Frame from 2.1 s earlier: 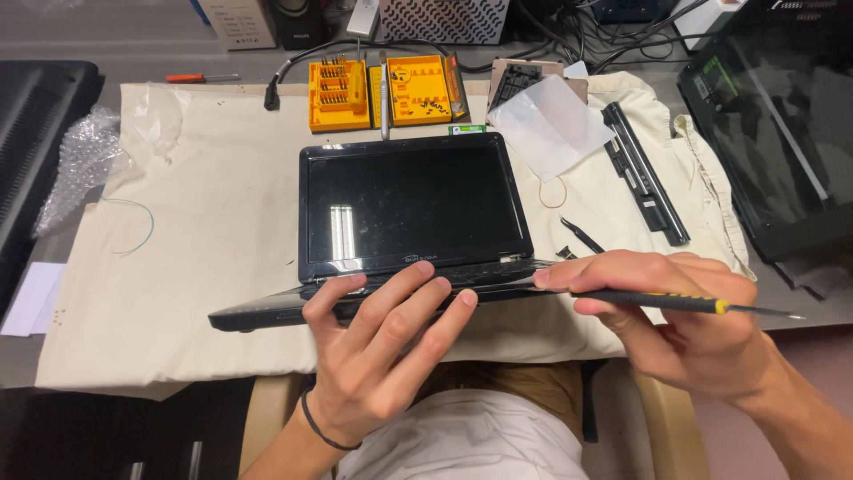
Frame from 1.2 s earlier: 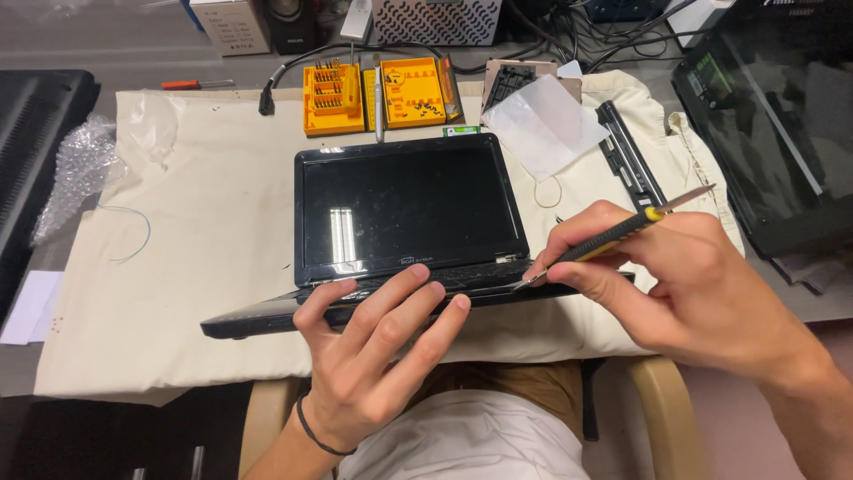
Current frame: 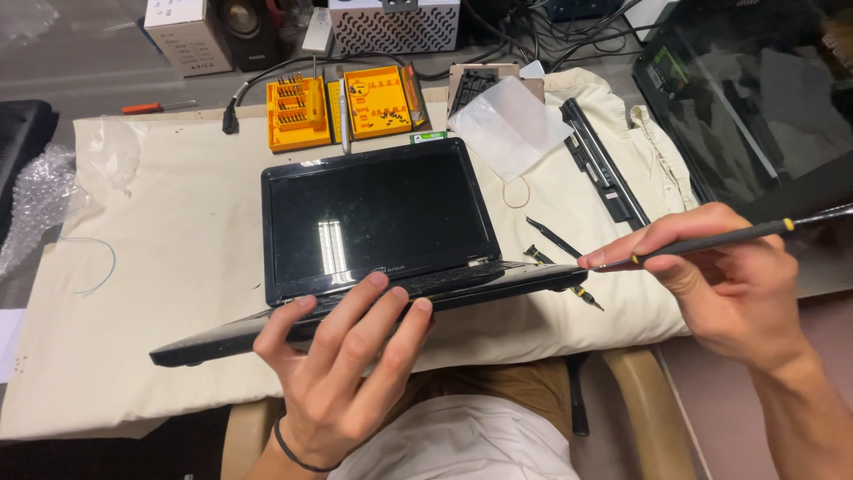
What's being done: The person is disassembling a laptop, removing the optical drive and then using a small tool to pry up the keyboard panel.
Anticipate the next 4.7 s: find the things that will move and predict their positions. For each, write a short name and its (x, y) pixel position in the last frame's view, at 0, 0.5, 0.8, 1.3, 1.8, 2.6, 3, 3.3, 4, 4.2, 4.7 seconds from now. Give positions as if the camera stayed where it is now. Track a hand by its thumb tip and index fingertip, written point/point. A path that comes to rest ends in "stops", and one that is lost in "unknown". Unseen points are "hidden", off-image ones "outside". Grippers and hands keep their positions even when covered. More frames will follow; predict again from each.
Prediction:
black laptop: (376, 260) (432, 251) (474, 237) (478, 231) (479, 229) (485, 231) (494, 228) (500, 230) (493, 240) (440, 256) (391, 277)
black and yellow metal pry tool: (713, 240) (722, 259) (705, 226) (704, 230) (721, 264) (684, 250) (661, 247) (637, 241) (665, 253) (577, 251) (556, 249)
left hand: (405, 309)/(428, 309) (550, 287)/(553, 286) (554, 283)/(552, 286) (545, 285)/(549, 302) (532, 289)/(540, 297) (533, 296)/(520, 303) (538, 295)/(527, 299) (553, 288)/(546, 294) (539, 297)/(550, 298) (420, 348)/(404, 323) (156, 394)/(143, 310)
right hand: (650, 264)/(642, 251) (668, 269)/(653, 255) (665, 247)/(643, 241) (660, 255)/(642, 248) (686, 276)/(661, 269) (660, 260)/(632, 258) (641, 255)/(610, 256) (618, 250)/(591, 254) (639, 256)/(627, 261) (564, 264)/(564, 278) (565, 289)/(541, 255)

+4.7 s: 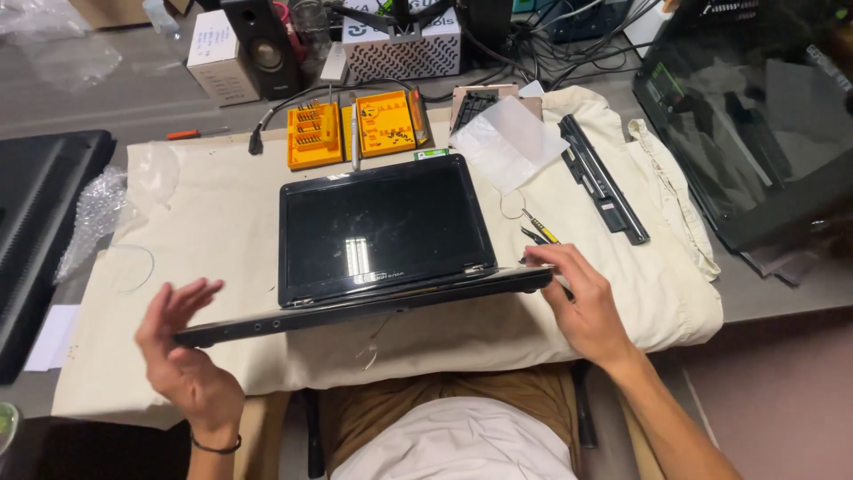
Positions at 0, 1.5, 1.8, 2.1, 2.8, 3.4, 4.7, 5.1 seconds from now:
black laptop: (380, 267) (369, 286) (367, 279) (365, 277) (365, 269) stops
left hand: (174, 356)/(169, 290) (224, 333)/(237, 377) (229, 316)/(241, 368) (228, 311)/(251, 366) (233, 294)/(247, 359) (235, 279)/(269, 338) (244, 303)/(260, 310) (251, 307)/(261, 303)
right hand: (545, 282)/(527, 253) (503, 306)/(517, 315) (495, 294)/(497, 287) (494, 294)/(503, 299) (505, 302)/(505, 279) (504, 296)/(506, 273) (506, 296)/(507, 284) (499, 291)/(507, 273)

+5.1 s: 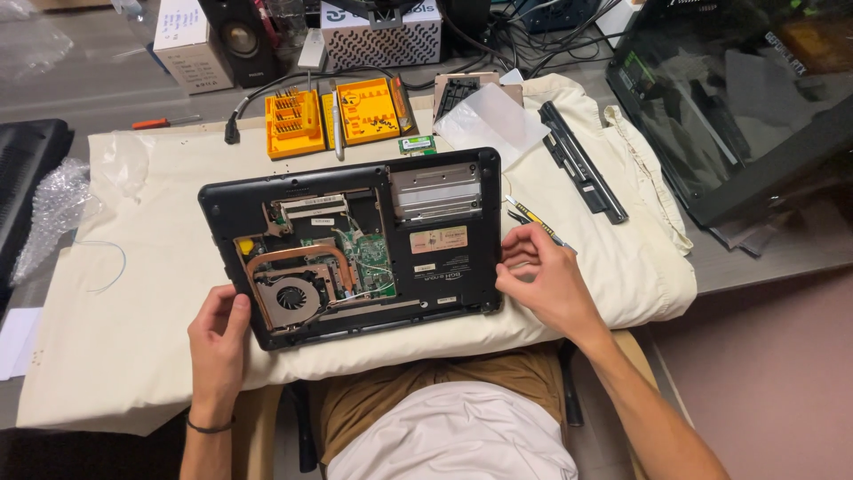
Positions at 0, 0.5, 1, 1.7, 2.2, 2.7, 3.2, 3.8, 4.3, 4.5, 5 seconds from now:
silver optical drive: hidden hidden hidden hidden hidden (511, 250) (530, 251) (586, 229) (595, 225) (602, 204) (585, 74)
left hand: (243, 297)/(253, 294) (246, 298)/(253, 294) (248, 298)/(252, 294) (242, 300)/(243, 285) (250, 307)/(225, 268) (249, 307)/(227, 271) (247, 307)/(226, 272) (246, 310)/(224, 273) (246, 308)/(224, 274) (244, 307)/(224, 274) (218, 317)/(215, 285)
right hand: (497, 271)/(503, 252) (500, 271)/(516, 255) (502, 273)/(518, 256) (503, 262)/(502, 246) (497, 259)/(501, 251) (527, 256)/(533, 247) (561, 253)/(567, 236) (633, 241)/(638, 212) (640, 236)/(646, 208) (648, 215)/(660, 191) (628, 88)/(642, 76)

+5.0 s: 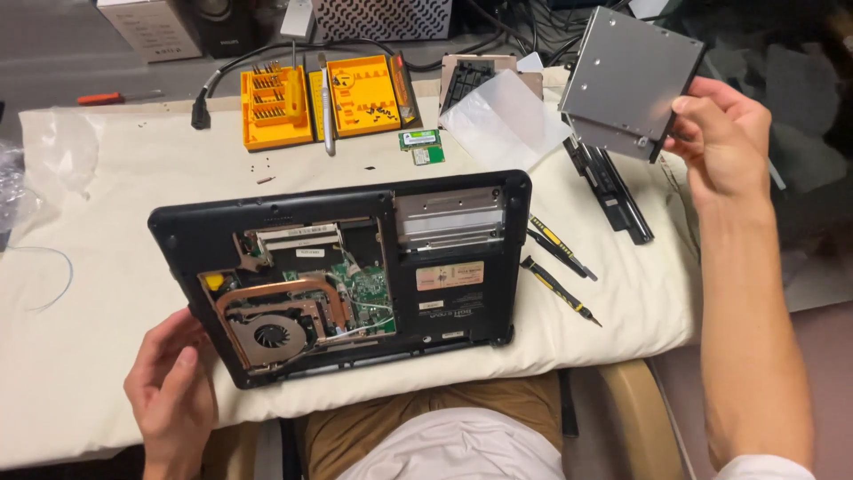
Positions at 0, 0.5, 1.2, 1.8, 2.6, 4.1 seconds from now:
black laptop: (353, 277) (365, 297) (366, 290) (363, 279) (362, 288) (336, 295)
silver optical drive: (629, 83) (532, 56) (500, 90) (507, 96) stops
left hand: (189, 352)/(186, 310) (200, 364)/(201, 325) (200, 357)/(200, 320) (203, 349)/(205, 304) (234, 351)/(198, 309) (198, 308)/(169, 285)
right hand: (676, 102)/(691, 87) (572, 66)/(577, 59) (532, 97)/(549, 82) (580, 156)/(582, 160) (501, 331)/(508, 323) (475, 371)/(475, 367)

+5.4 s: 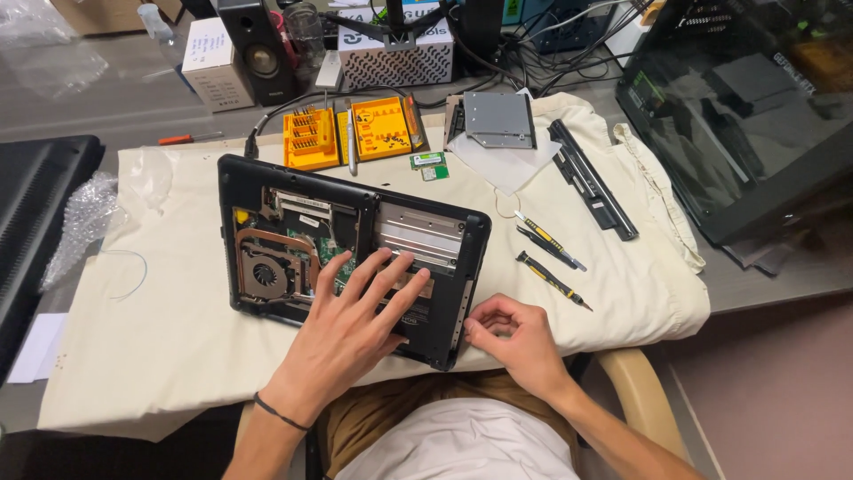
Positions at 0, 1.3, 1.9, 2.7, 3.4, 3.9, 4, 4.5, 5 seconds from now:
left hand: (396, 332)/(425, 274) (394, 331)/(400, 293) (398, 333)/(396, 302) (397, 331)/(391, 309) (399, 334)/(387, 310) (397, 335)/(391, 304) (399, 334)/(390, 308) (398, 329)/(387, 316) (399, 329)/(386, 318)

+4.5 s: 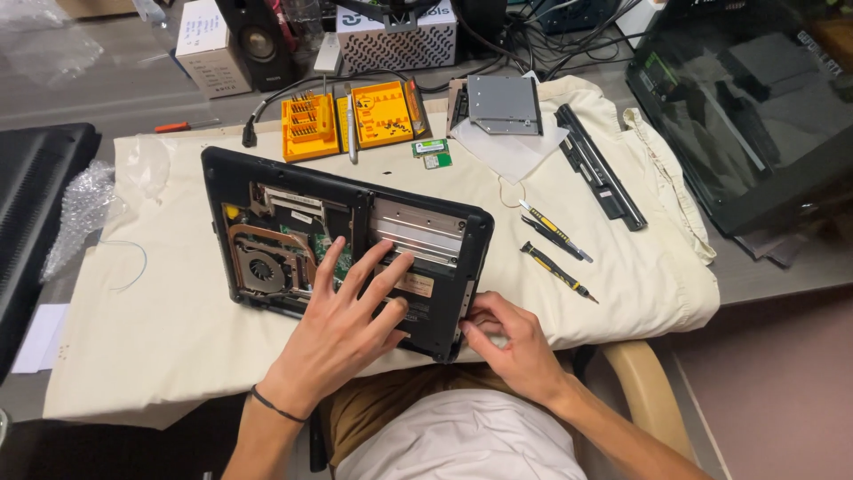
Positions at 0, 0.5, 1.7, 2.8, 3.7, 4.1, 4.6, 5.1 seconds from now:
black laptop: (345, 253) (346, 255) (386, 245) (368, 247) (375, 246) (377, 244) (372, 246) (390, 245)
left hand: (401, 324)/(390, 312) (402, 324)/(389, 313) (269, 250)/(204, 198) (300, 232)/(278, 178) (306, 220)/(288, 180) (308, 218)/(291, 179) (295, 214)/(261, 163) (297, 355)/(289, 305)
right hand: (464, 327)/(464, 314) (462, 328)/(464, 316) (514, 251)/(513, 227) (393, 217)/(410, 197) (396, 212)/(411, 197) (396, 213)/(411, 197) (457, 209)/(469, 189) (501, 300)/(501, 250)

